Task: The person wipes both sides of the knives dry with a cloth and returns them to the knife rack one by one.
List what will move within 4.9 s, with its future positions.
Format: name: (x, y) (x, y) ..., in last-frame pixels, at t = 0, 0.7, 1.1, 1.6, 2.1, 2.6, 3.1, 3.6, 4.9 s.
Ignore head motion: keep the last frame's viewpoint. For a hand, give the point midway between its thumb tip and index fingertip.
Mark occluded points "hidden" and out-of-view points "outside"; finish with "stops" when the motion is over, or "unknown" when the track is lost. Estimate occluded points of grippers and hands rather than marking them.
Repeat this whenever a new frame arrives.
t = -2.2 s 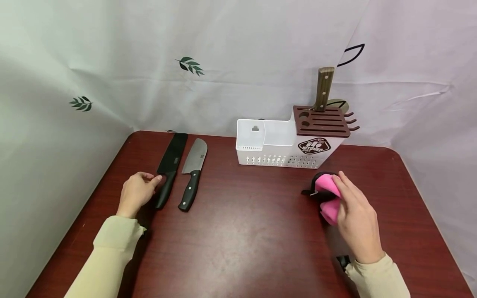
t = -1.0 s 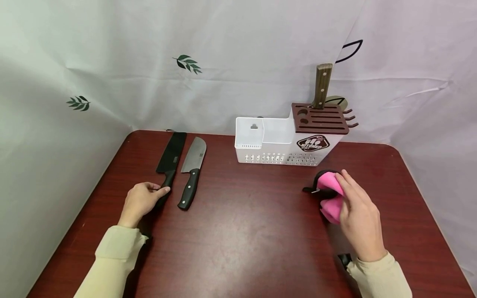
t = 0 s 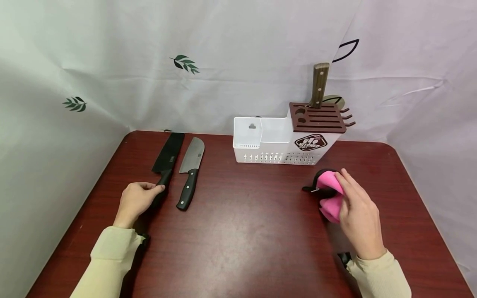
black cleaver knife: (165, 167) (160, 165) (160, 165) (169, 163) (184, 166) (202, 171) (232, 183) (254, 198) (274, 198)
pink cloth with black trim: (329, 193) (332, 193) (332, 191) (334, 191) (337, 191) (339, 189) (341, 185) (341, 179) (311, 178)
left hand: (153, 189) (147, 186) (146, 187) (152, 190) (165, 197) (180, 203) (202, 220) (222, 231) (246, 226)
right hand: (341, 184) (344, 183) (346, 182) (348, 180) (351, 180) (356, 177) (360, 173) (362, 168) (296, 183)

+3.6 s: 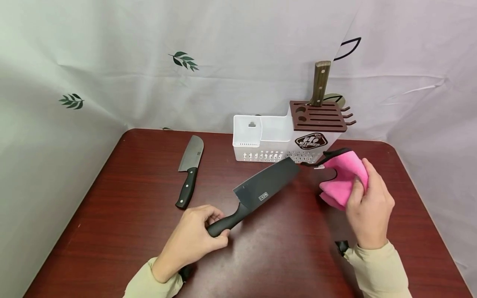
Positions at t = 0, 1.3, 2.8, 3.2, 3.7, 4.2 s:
black cleaver knife: (254, 197) (274, 197) (271, 197) (267, 188) stops
pink cloth with black trim: (342, 178) (311, 177) (291, 188) (298, 185) (311, 182) (322, 177)
left hand: (222, 231) (247, 225) (245, 217) (241, 210) (239, 205) (236, 207)
right hand: (363, 168) (296, 182) (276, 206) (284, 201) (299, 195) (310, 182)

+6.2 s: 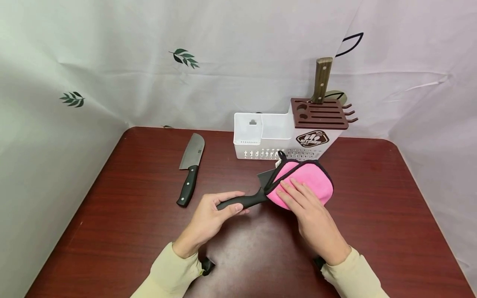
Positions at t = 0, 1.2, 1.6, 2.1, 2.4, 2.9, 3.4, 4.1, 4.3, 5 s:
black cleaver knife: (268, 186) (265, 189) (265, 192) (262, 193) (259, 191) (257, 191) (260, 191) (266, 198) (266, 200) (262, 201)
pink cloth with black trim: (301, 184) (325, 176) (329, 177) (329, 182) stops
left hand: (241, 202) (236, 206) (235, 208) (230, 205) (227, 201) (226, 197) (225, 196) (224, 203) (224, 200) (222, 199)
right hand: (285, 199) (315, 181) (320, 180) (331, 178) (337, 178) (339, 177) (341, 176) (339, 174) (340, 174) (343, 175)

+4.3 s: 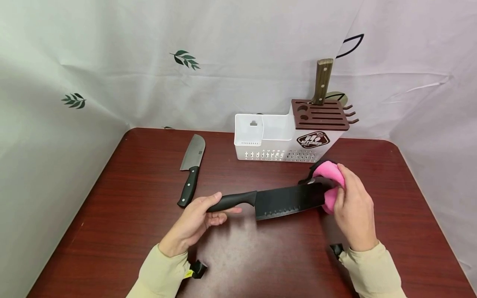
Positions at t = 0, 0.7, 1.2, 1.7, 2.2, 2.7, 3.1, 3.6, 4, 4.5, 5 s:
black cleaver knife: (267, 201) (263, 202) (266, 194) (264, 193) (265, 192) (266, 193) (268, 193) (268, 192) (265, 185) (263, 185) (261, 184)
pink cloth with black trim: (331, 184) (332, 184) (331, 185) (321, 181) (321, 179) (317, 180) (311, 181) (306, 183) (290, 185) (292, 187) (303, 183)
right hand: (341, 175) (344, 177) (340, 178) (315, 184) (307, 186) (302, 187) (294, 190) (287, 192) (270, 201) (274, 205) (287, 200)

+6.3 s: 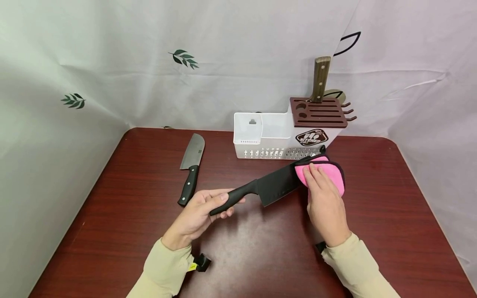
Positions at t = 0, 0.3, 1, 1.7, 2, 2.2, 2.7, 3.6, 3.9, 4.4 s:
black cleaver knife: (265, 187) (270, 189) (268, 187) (263, 184) (261, 183) (261, 184) (256, 183) (239, 161) (241, 131) (273, 87)
pink cloth with black trim: (321, 175) (315, 175) (302, 178) (298, 182) (305, 181) (308, 181) (323, 182) (354, 187) (362, 186) (364, 179)
left hand: (232, 198) (235, 199) (237, 196) (230, 194) (228, 193) (227, 193) (218, 191) (200, 145) (194, 106) (240, 46)
right hand: (307, 179) (301, 180) (285, 188) (282, 199) (290, 198) (295, 197) (315, 190) (368, 177) (378, 173) (380, 166)

